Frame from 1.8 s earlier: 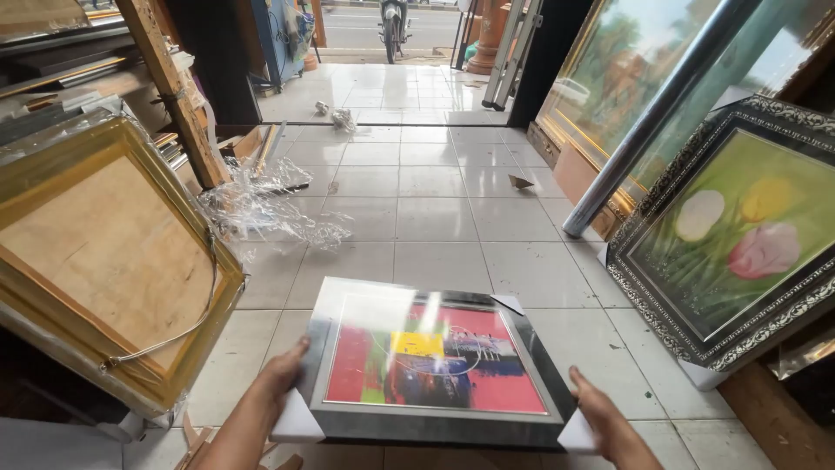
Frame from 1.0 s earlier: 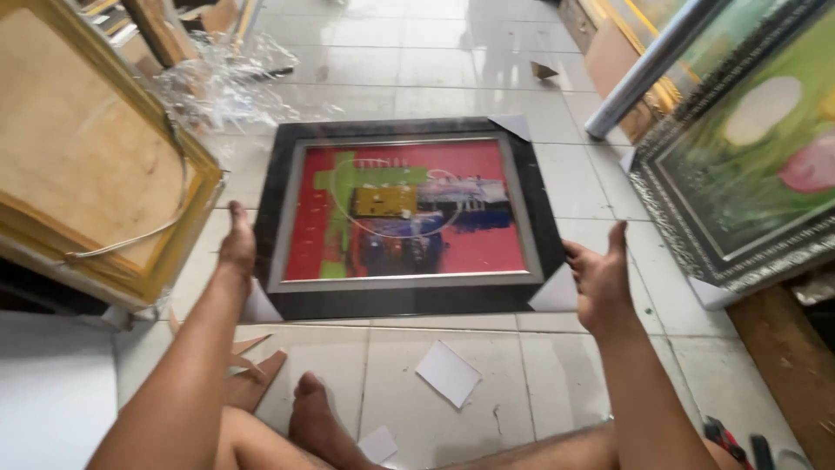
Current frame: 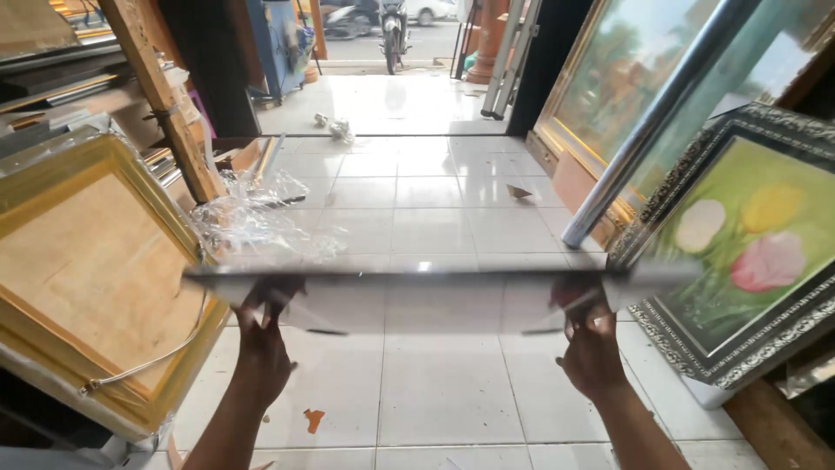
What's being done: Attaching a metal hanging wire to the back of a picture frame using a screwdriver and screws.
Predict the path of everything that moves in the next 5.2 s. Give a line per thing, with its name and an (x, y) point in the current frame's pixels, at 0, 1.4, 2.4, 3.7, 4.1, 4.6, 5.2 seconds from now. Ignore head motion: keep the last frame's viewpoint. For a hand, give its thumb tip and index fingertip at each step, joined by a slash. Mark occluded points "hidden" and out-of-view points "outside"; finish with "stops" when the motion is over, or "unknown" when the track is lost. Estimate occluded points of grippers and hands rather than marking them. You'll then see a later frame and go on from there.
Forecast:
black picture frame with abstract painting and brown backing: (437, 294) (450, 308) (460, 370) (474, 368) stops
left hand: (229, 304)/(282, 292) (305, 258)/(303, 255) (382, 392)/(367, 421) outside outside outside outside
right hand: (567, 336)/(569, 303) (644, 308)/(620, 309) (511, 469)/outside outside outside outside outside

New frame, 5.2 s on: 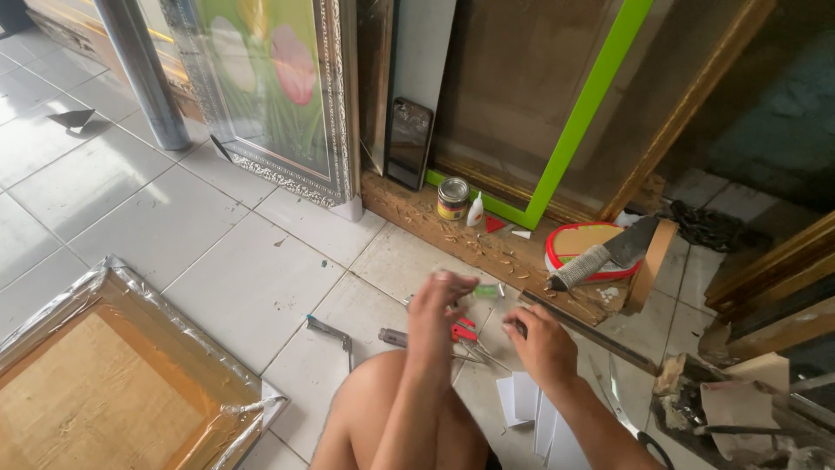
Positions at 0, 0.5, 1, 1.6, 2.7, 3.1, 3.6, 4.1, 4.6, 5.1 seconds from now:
metal hanging wire with end rings: (480, 298) (471, 288) (383, 310) (399, 340) (304, 347) (297, 334) (141, 435) outside outside hidden
screwdriver with clear and red handle: (395, 338) (395, 338) (395, 338) (426, 339) (397, 303) (392, 315) (386, 332) (386, 332) hidden hidden
red utility knife: (463, 330) (463, 330) (447, 303) (500, 291) (500, 291) (500, 291) (500, 291) hidden hidden hidden
left hand: (444, 276)/(461, 284) (434, 285)/(450, 278) (373, 285)/(374, 303) (393, 316)/(395, 320) (318, 341)/(318, 340) (298, 340)/(315, 335) (169, 425)/(185, 419) outside outside unknown
right hand: (508, 328)/(507, 314) (497, 300)/(497, 294) (462, 324)/(461, 294) (440, 362)/(437, 335) (384, 340)/(374, 334) (356, 320)/(353, 315) (173, 423)/(190, 415) outside outside outside

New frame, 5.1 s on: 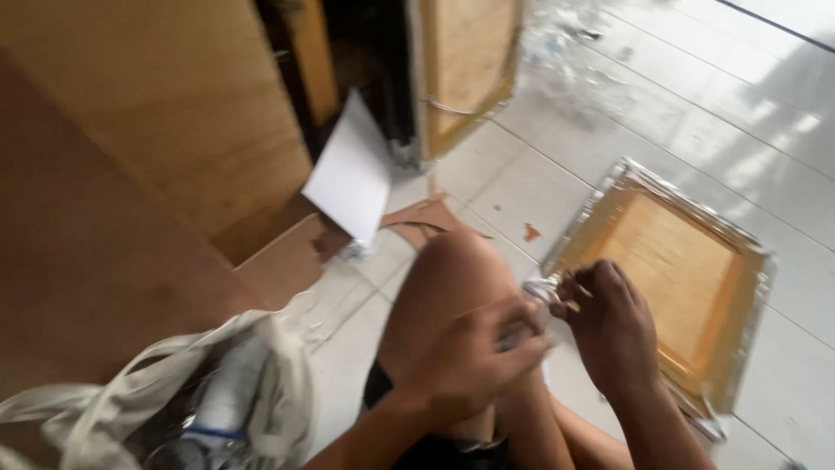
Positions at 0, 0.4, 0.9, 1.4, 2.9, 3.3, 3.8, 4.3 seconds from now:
metal hanging wire with end rings: (538, 294) (145, 453) (223, 414) (213, 395) (208, 427) (210, 409) (217, 365) hidden
small clear plastic bag of screws: (352, 251) (352, 251) (363, 270) (266, 339) (253, 381) outside hidden hidden
left hand: (536, 349)/(539, 346) (163, 454)/(177, 446) (240, 409)/(254, 416) (229, 364)/(231, 361) (229, 410)/(217, 396) outside (261, 366)/(288, 329) (590, 224)/(587, 225)
right hand: (596, 275)/(578, 285) (292, 222)/(290, 235) (374, 269)/(367, 265) (259, 338)/(255, 304) (221, 388)/(224, 381) outside (424, 295)/(411, 295) (791, 418)/(781, 420)

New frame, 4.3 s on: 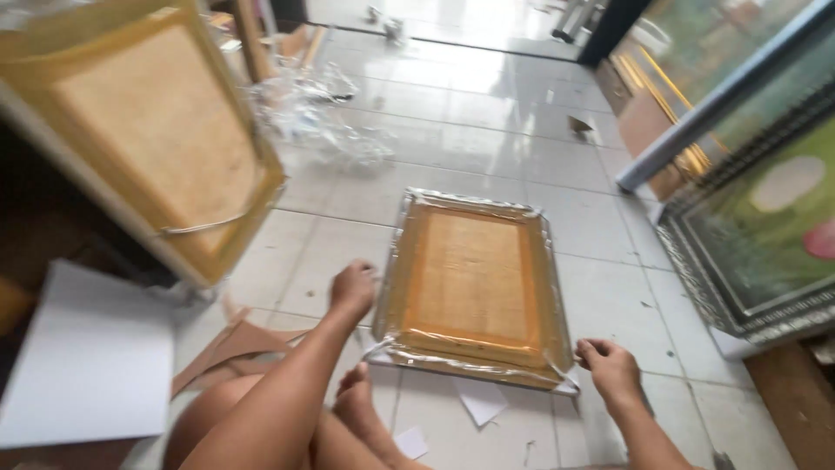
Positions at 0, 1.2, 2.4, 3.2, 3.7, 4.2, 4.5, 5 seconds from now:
metal hanging wire with end rings: hidden (420, 300) (447, 338) (453, 335) (457, 331) stops
left hand: (371, 278)/(372, 277) (427, 299)/(425, 298) (453, 338)/(449, 336) (450, 336)/(448, 334) (454, 336)/(454, 332) stops
right hand: (577, 346)/(576, 350) (489, 334)/(491, 334) (455, 338)/(455, 346) (456, 337)/(455, 336) (460, 327)/(459, 335) (461, 329)/(463, 330) (470, 322)/(465, 334) (468, 333)/(467, 339)

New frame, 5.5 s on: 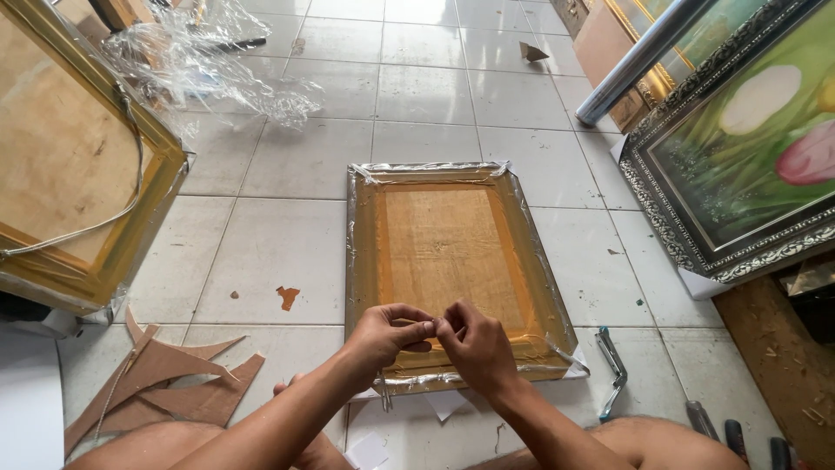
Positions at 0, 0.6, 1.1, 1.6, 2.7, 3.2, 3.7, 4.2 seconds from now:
metal hanging wire with end rings: (434, 324) hidden hidden hidden hidden (389, 313) (417, 322) (417, 332)
screwdriver with clear and red handle: (701, 420) (701, 420) (701, 420) (706, 446) (459, 279) (381, 252) (392, 277) (400, 286)
left hand: (433, 329)/(430, 326) (406, 310)/(407, 309) unknown
right hand: (443, 320)/(446, 332) (637, 331)/(635, 332) outside outside (457, 275)/(452, 283) (517, 279)/(526, 283) (464, 312)/(459, 308) (457, 308)/(451, 309)

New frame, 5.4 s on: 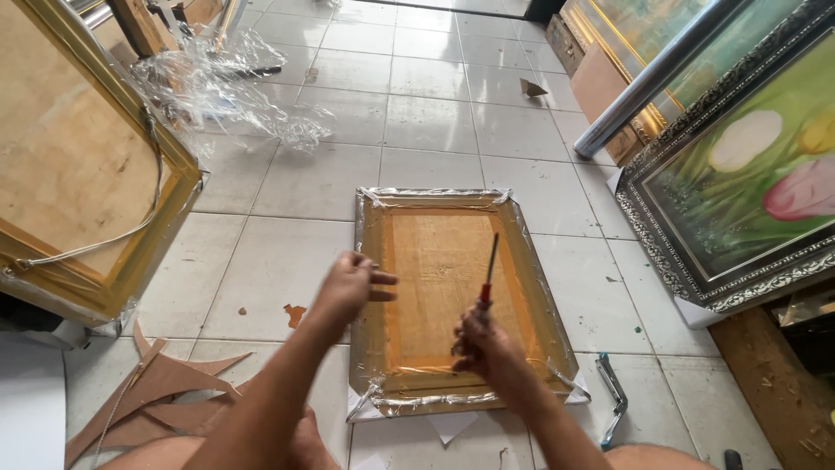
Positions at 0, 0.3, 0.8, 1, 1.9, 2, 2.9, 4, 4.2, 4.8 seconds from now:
metal hanging wire with end rings: (350, 303) (320, 372) (362, 331) (354, 327) (356, 333) (356, 333) (354, 333) (358, 335) stops
screwdriver with clear and red handle: (484, 298) (541, 303) (518, 292) (435, 333) (385, 327) (386, 327) (382, 325) (364, 320) (363, 317) (356, 317)
left hand: (369, 265)/(377, 269) (347, 304)/(345, 307) (361, 328)/(357, 325) (352, 329)/(356, 327) (347, 333)/(351, 335) (346, 336)/(350, 336) (346, 331)/(348, 332) (354, 335)/(350, 326) (357, 335)/(348, 325) (357, 332)/(355, 324)
right hand: (468, 320)/(460, 326) (528, 317)/(541, 334) (504, 301)/(511, 314) (451, 356)/(459, 326) (404, 339)/(400, 317) (403, 339)/(401, 317) (398, 334)/(393, 315) (388, 310)/(364, 313) (384, 305)/(361, 310) (371, 306)/(358, 315)

